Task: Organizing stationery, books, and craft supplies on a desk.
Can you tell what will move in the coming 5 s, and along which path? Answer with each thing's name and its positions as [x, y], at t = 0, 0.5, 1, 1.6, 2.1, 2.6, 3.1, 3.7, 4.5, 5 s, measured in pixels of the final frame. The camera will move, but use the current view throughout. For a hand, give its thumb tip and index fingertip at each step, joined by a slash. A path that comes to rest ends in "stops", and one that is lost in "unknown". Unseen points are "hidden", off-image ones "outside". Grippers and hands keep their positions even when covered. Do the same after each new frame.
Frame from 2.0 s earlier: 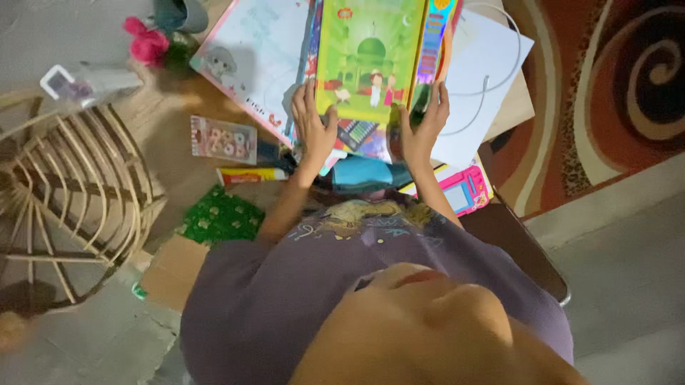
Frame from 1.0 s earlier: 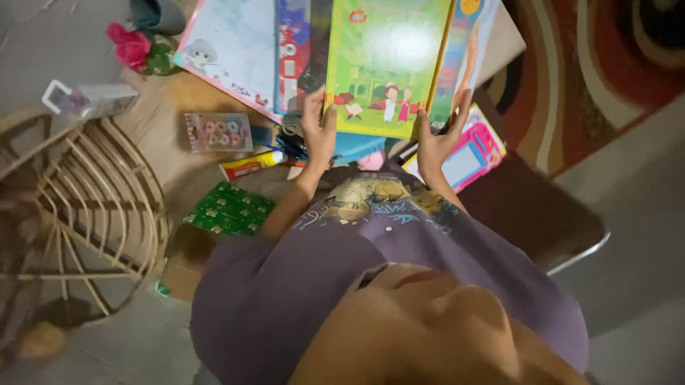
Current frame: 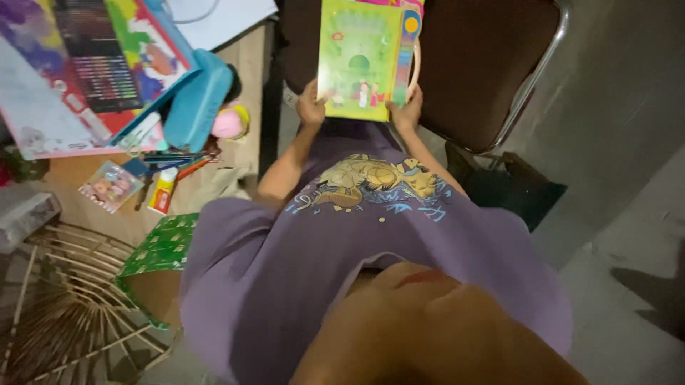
green illustrated children's book: [367, 61] [365, 63] [375, 60] [376, 24] [376, 24] [376, 24] [376, 24] hidden hidden hidden
colorful art set box: [94, 56] [94, 56] [94, 56] [94, 56] [70, 45] [95, 7] [104, 19] [301, 13] [396, 67] [401, 62]
left hand: [325, 96]/[319, 72] [330, 79]/[329, 67] [356, 84]/[351, 71] [272, 98]/[248, 78] [121, 97]/[82, 95] [123, 96]/[106, 100] [127, 106]/[121, 108] [222, 92]/[203, 80] [349, 93]/[341, 81] [361, 82]/[341, 63]
right hand: [388, 100]/[417, 82] [385, 97]/[409, 81] [390, 96]/[403, 82] [311, 99]/[304, 82] [178, 52]/[158, 19] [178, 30]/outside [179, 46]/[180, 9] [355, 74]/[369, 49] [419, 97]/[431, 86] [428, 88]/[442, 77]

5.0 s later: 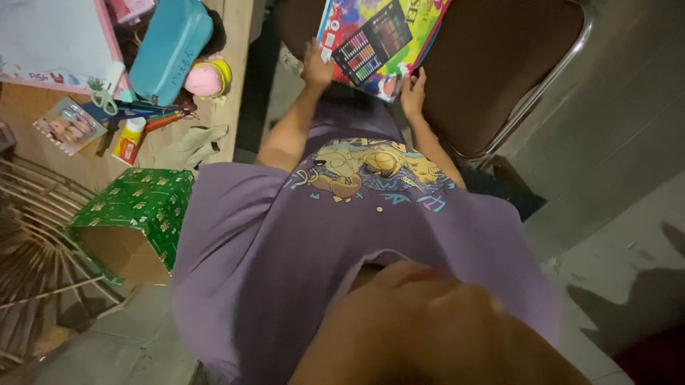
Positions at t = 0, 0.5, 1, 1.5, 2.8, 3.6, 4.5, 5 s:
colorful art set box: [380, 37] [328, 1] stops
pink-framed whiteboard: [51, 37] [51, 37] [51, 37] [27, 25] outside outside [379, 46] [391, 43]
left hand: [332, 52]/[310, 26] [322, 82]/[325, 74] [128, 79]/[116, 70] [91, 86]/[61, 92] [124, 61]/[77, 63] [134, 73]/[79, 54] [326, 61]/[320, 43] [345, 53]/[334, 28]
right hand: [406, 72]/[423, 63] [347, 62]/[348, 39] [148, 38]/[123, 19] outside outside outside [408, 77]/[406, 75] [406, 76]/[413, 70]

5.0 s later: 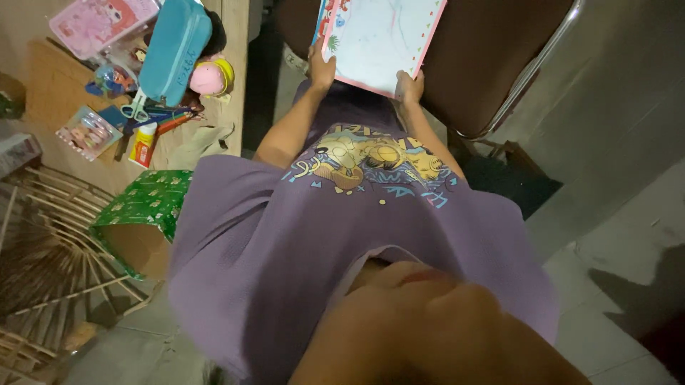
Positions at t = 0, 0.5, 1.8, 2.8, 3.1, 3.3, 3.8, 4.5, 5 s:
pink-framed whiteboard: [381, 37] [381, 4] outside stops
white sheet of paper: hidden hidden outside outside outside outside outside [382, 2] [373, 25]
left hand: [335, 52]/[322, 28] [330, 70]/[318, 43] outside outside outside outside outside [313, 28]/[314, 12] [330, 54]/[316, 37]
right hand: [400, 70]/[407, 63] [386, 44]/[400, 33] outside outside outside outside outside [393, 58]/[413, 40] [386, 83]/[408, 66]

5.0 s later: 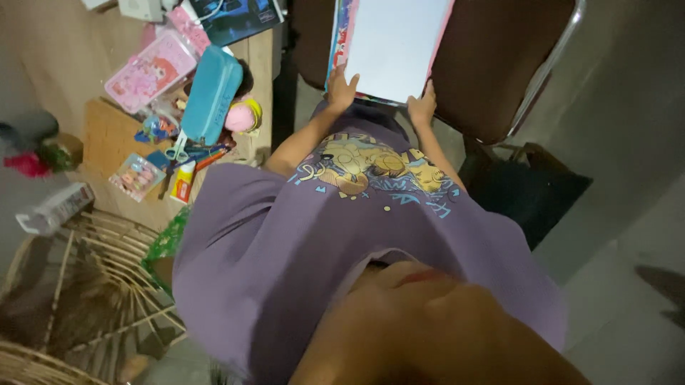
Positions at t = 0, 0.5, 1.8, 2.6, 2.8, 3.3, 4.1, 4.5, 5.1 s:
white sheet of paper: [394, 43] [438, 20] stops
dark blue Best One notebook: [236, 15] [236, 15] outside outside [387, 23] [400, 46] [399, 55] stops
left hand: [359, 73]/[344, 60] [331, 71]/[326, 49] [227, 24]/[220, 11] [327, 38]/[302, 9] [348, 59]/[342, 35] [371, 71]/[366, 50] [370, 87]/[374, 57] [364, 76]/[363, 49] [371, 77]/[367, 48]
right hand: [412, 94]/[432, 75] [355, 57]/[355, 32] outside [378, 31]/[381, 19] [398, 55]/[399, 48] [414, 87]/[412, 83] [410, 92]/[412, 81] [412, 82]/[417, 72] [419, 72]/[428, 64]

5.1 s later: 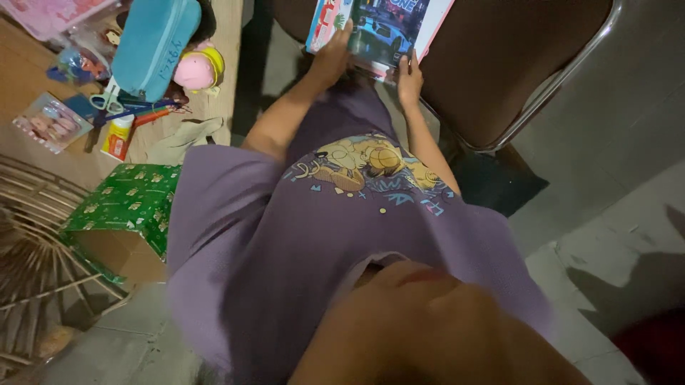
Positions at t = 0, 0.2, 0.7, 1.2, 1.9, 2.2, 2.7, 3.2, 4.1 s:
dark blue Best One notebook: [385, 27] [382, 25] [376, 28] [372, 29] [361, 27] [360, 25] [357, 28] [381, 33] [411, 32]
left hand: [349, 50]/[349, 15] [344, 49]/[346, 21] [339, 47]/[343, 30] [343, 50]/[338, 32] [324, 40]/[342, 56] [347, 25]/[322, 3] [307, 5]/outside [354, 35]/[340, 19] [382, 36]/[391, 11]
right hand: [402, 54]/[414, 45] [410, 55]/[406, 45] [394, 44]/[392, 30] [356, 41]/[371, 15] [380, 45]/[404, 31] [389, 47]/[411, 38] [392, 46]/[411, 42] [419, 42]/[406, 61] [424, 38]/[435, 23]

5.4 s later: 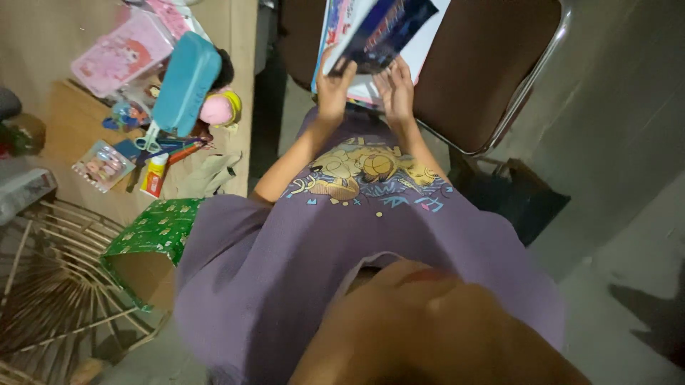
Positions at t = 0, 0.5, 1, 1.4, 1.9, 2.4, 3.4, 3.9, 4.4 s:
dark blue Best One notebook: [383, 34] [372, 47] [311, 34] [285, 39] [329, 33] [241, 28] [139, 137] [145, 145] [147, 150]
left hand: [355, 63]/[341, 45] [332, 98]/[315, 63] [271, 84]/[283, 51] [246, 67]/[254, 44] [218, 104]/[261, 65] [202, 68]/[210, 44] [164, 115]/[160, 111] [169, 124]/[165, 117] [172, 126]/[171, 122]
right hand: [395, 64]/[395, 51] [406, 83]/[409, 64] [379, 117]/[387, 82] [365, 82]/[362, 56] [400, 26]/outside [298, 16]/outside [131, 151]/[65, 134] [133, 139]/[94, 130] [126, 153]/[100, 147]

